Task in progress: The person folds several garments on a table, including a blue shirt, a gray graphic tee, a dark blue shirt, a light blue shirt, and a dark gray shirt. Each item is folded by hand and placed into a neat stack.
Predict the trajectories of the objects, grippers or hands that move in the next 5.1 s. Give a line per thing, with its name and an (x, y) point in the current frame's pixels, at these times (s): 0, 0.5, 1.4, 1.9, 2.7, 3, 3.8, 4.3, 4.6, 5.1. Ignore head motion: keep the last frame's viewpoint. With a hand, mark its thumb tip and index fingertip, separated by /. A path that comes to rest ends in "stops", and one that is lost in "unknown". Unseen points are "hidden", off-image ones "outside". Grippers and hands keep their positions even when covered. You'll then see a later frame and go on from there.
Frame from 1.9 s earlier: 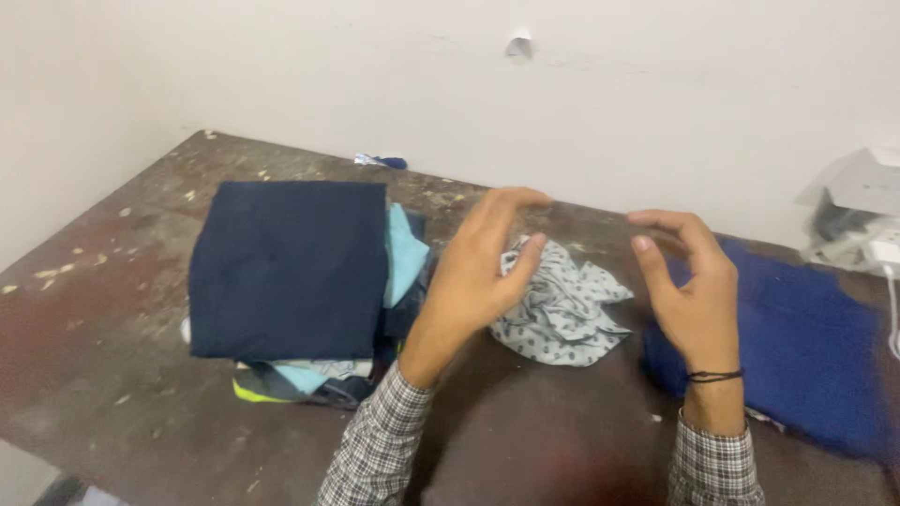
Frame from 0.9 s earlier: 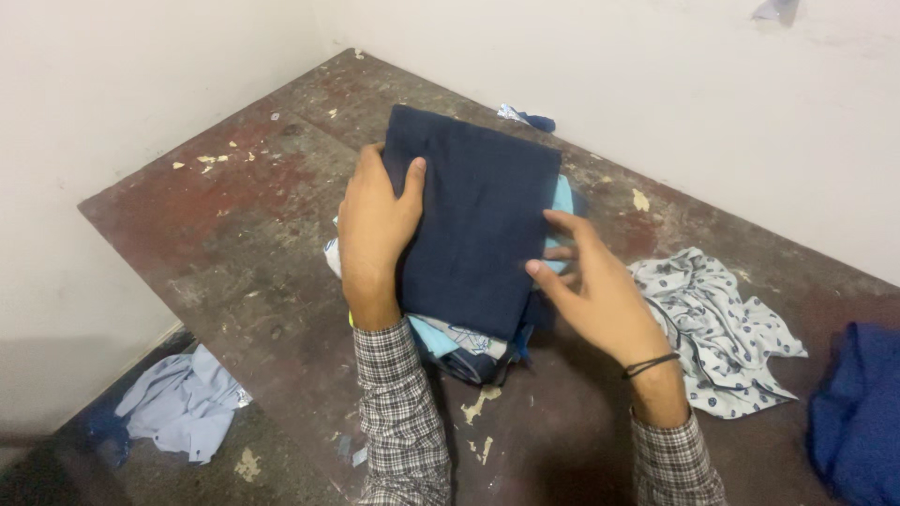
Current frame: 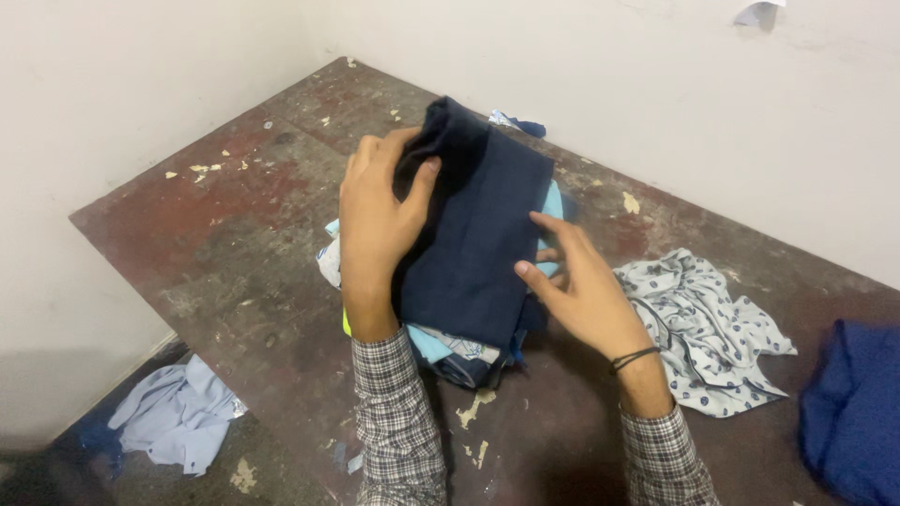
folded navy trousers: (471, 225) (489, 232) (733, 347) outside (892, 305) (795, 288) outside outside (882, 405) (838, 365)
left hand: (433, 164)/(416, 132) (446, 164)/(453, 126) (743, 288)/(741, 184) (815, 275)/(815, 309) (835, 210)/(810, 161) (831, 232)/(801, 169) (835, 195)/(815, 155) outside/(884, 247) (876, 335)/(876, 279) (862, 296)/(861, 259)
right hand: (518, 266)/(536, 214) (555, 239)/(606, 168) (766, 332)/(787, 303) outside outside outside outside outside outside outside

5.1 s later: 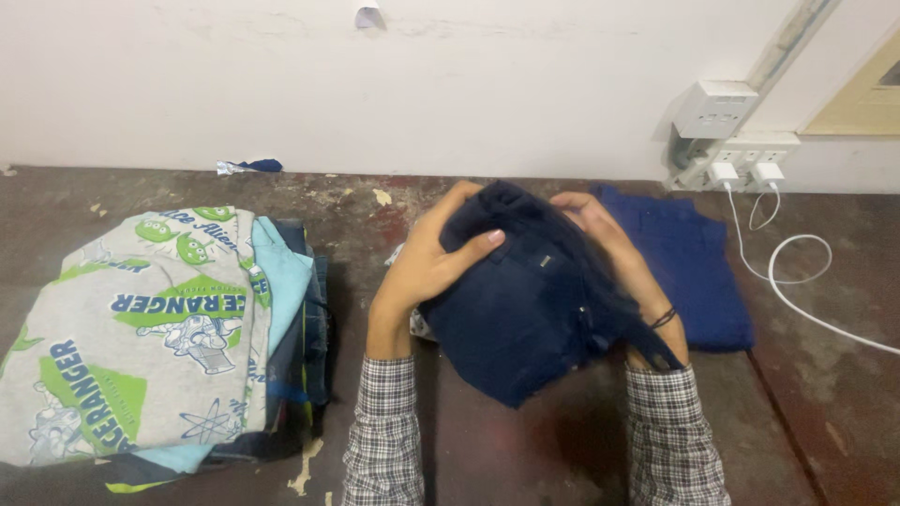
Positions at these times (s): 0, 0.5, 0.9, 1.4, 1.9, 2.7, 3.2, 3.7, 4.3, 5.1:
folded navy trousers: (523, 292) (516, 250) (538, 249) (546, 247) (630, 255) (622, 275) (623, 290) stops
left hand: (501, 239)/(498, 206) (461, 187)/(452, 170) (492, 198)/(482, 177) (497, 192)/(481, 176) (587, 238)/(570, 187) (584, 272)/(585, 246) (638, 246)/(631, 201) (613, 263)/(616, 224) (582, 222)/(582, 197) (75, 314)/(29, 295)
right hand: (588, 214)/(554, 205) (645, 235)/(603, 166) (587, 218)/(608, 165) (606, 253)/(641, 151) (695, 208)/(753, 150) (680, 227)/(717, 197) (662, 223)/(676, 198) (644, 221)/(656, 197) (642, 190)/(645, 172) (248, 331)/(241, 298)

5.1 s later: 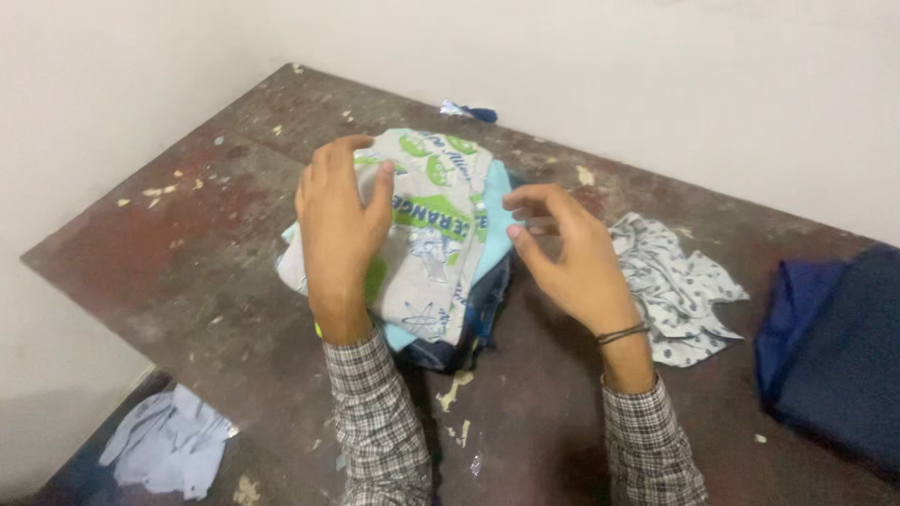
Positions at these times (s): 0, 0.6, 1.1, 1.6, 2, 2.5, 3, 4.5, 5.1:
gray garment with green Space Ranger print: (415, 232) (412, 227) (409, 207) (419, 187) (427, 174) (423, 172) (440, 186) (712, 252) (733, 291)
left hand: (387, 167)/(364, 143) (350, 174)/(328, 163) (347, 156)/(316, 132) (444, 250)/(444, 187) (402, 199)/(393, 155) (395, 191)/(388, 142) (434, 244)/(431, 177) (685, 284)/(739, 211) (726, 274)/(732, 205)
right hand: (508, 229)/(509, 199) (420, 327)/(397, 272) (454, 254)/(439, 243) (504, 211)/(491, 205) (476, 254)/(481, 232) (425, 269)/(429, 234) (472, 249)/(472, 227) (772, 260)/(721, 214) (812, 285)/(754, 254)

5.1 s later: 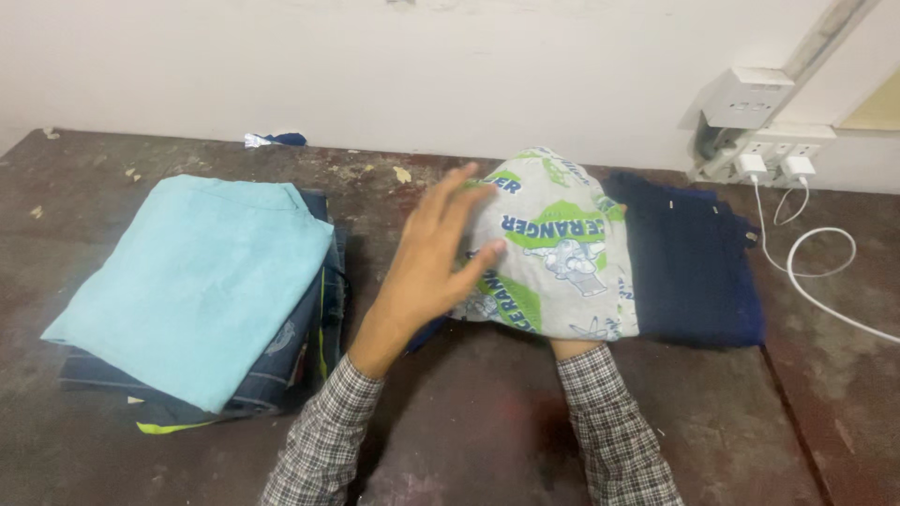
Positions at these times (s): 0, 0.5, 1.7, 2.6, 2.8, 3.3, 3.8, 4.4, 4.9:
gray garment with green Space Ranger print: (546, 250) (548, 241) (615, 205) (683, 237) (682, 250) (668, 262) (669, 267) (667, 280) (655, 280)
left hand: (501, 249)/(486, 189) (488, 206)/(496, 193) (565, 170)/(524, 114) (652, 195)/(618, 159) (651, 205)/(617, 168) (644, 229)/(605, 172) (632, 267)/(601, 232) (631, 248)/(600, 214) (648, 239)/(635, 197)
right hand: (576, 233)/(538, 218) (603, 236)/(562, 218) (668, 182)/(703, 139) (765, 177)/(798, 143) (779, 184)/(797, 160) (756, 212)/(779, 184) (738, 231)/(783, 206) (750, 229)/(766, 194) (659, 202)/(663, 182)

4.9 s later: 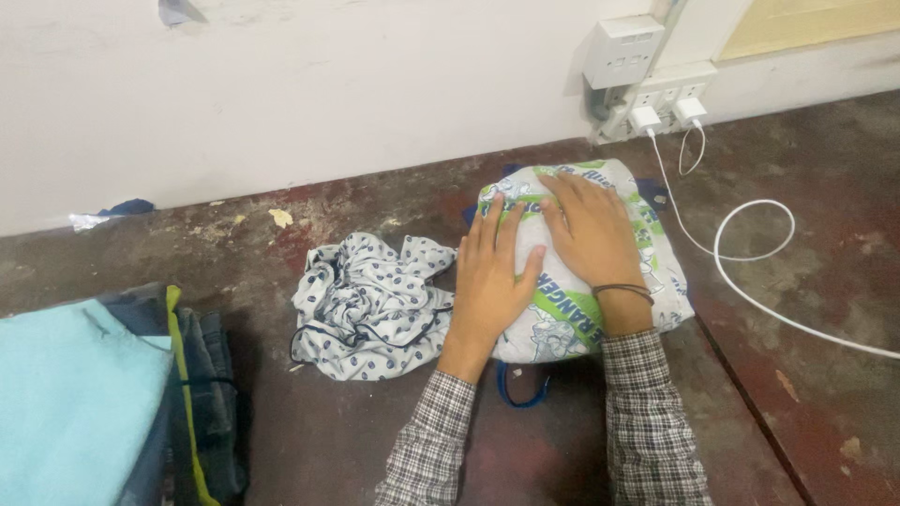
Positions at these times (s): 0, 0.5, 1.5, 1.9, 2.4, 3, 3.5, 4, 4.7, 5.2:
light blue shirt: (76, 403) (76, 403) (76, 403) (76, 403) (76, 403) (120, 406) (112, 424) (87, 404) (126, 357) (24, 431)
left hand: (542, 250)/(518, 203) (552, 252)/(527, 199) (18, 434)/outside outside outside outside outside outside outside outside
right hand: (546, 203)/(546, 177) (544, 205)/(544, 181) (243, 376)/(237, 348) (58, 482)/(49, 445) (133, 431)/(147, 354) (85, 433)/(104, 385) (61, 487)/(89, 409) (54, 474)/(114, 369) (127, 454)/(120, 346) (125, 401)/(146, 367)

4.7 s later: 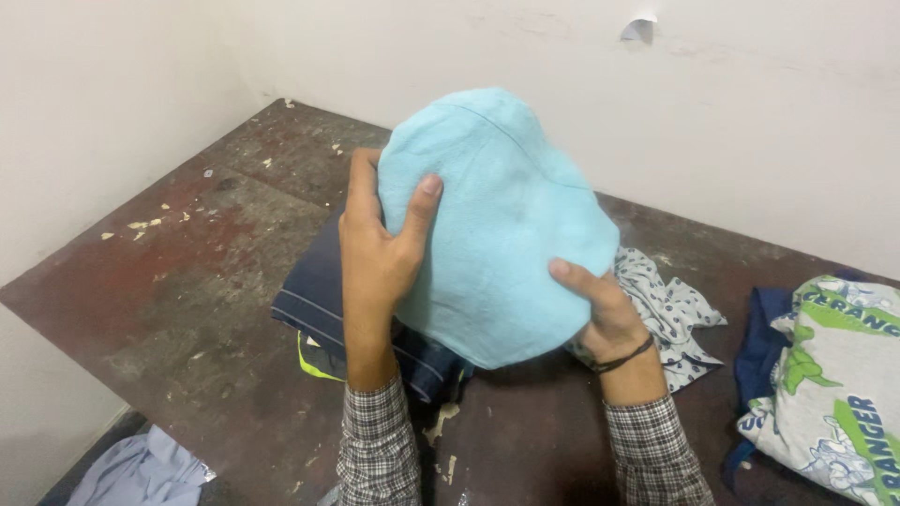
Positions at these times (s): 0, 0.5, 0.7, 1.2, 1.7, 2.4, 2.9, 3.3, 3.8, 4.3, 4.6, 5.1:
light blue shirt: (495, 228) (467, 234) (452, 234) (550, 234) (748, 270) outside outside outside stops
left hand: (433, 179)/(408, 174) (441, 191)/(424, 155) (415, 196)/(392, 138) (497, 193)/(449, 156) (643, 249)/(591, 151) outside outside (869, 278)/(831, 201) outside outside (895, 315)/(891, 263) outside
right hand: (556, 271)/(546, 214) (545, 245)/(511, 240) (550, 261)/(480, 269) (619, 240)/(615, 194) (814, 295)/(863, 219) outside outside outside outside outside outside outside

